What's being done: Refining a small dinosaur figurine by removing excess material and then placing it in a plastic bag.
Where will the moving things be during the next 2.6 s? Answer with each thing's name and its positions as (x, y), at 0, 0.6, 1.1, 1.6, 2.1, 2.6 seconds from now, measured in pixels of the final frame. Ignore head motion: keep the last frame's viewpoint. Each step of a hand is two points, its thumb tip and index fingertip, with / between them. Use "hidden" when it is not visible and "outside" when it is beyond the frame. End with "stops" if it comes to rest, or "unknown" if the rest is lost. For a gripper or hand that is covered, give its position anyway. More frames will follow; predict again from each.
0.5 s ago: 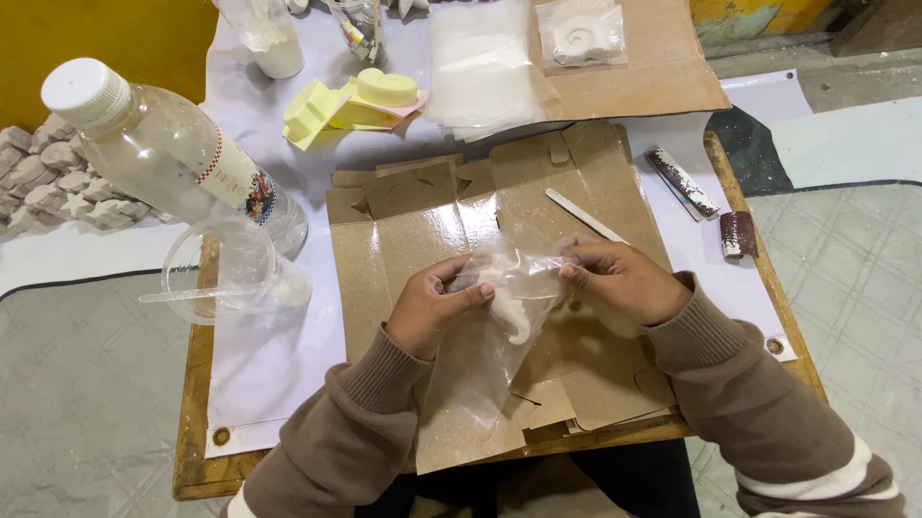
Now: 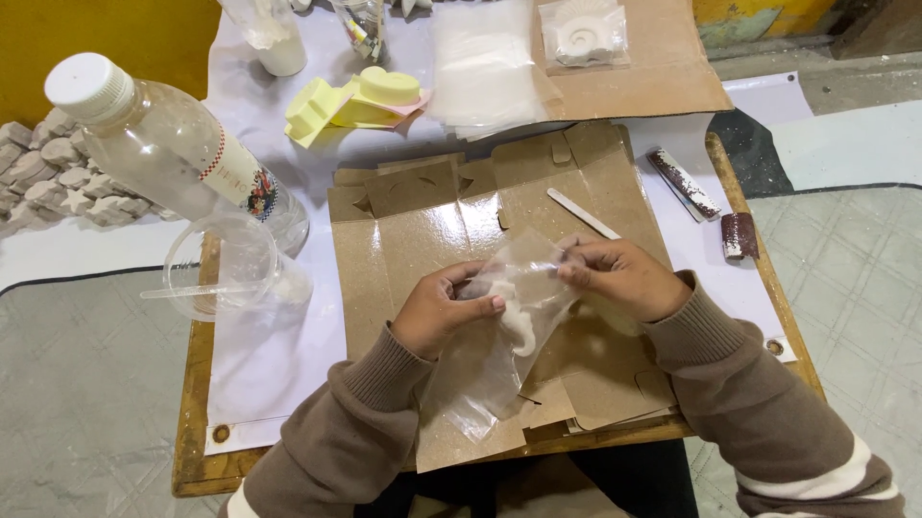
clear plastic bag: (493, 338) (492, 350) (493, 367) stops
left hand: (508, 302)/(499, 262) (514, 313)/(507, 270) (516, 319)/(511, 298) (497, 286)/(514, 282) (491, 283)/(515, 279) (481, 274)/(505, 268)
right hand: (544, 271)/(560, 300) (542, 323)/(515, 285) (525, 318)/(510, 304) (533, 299)/(520, 298) (535, 329)/(512, 324) (541, 341)/(513, 318)

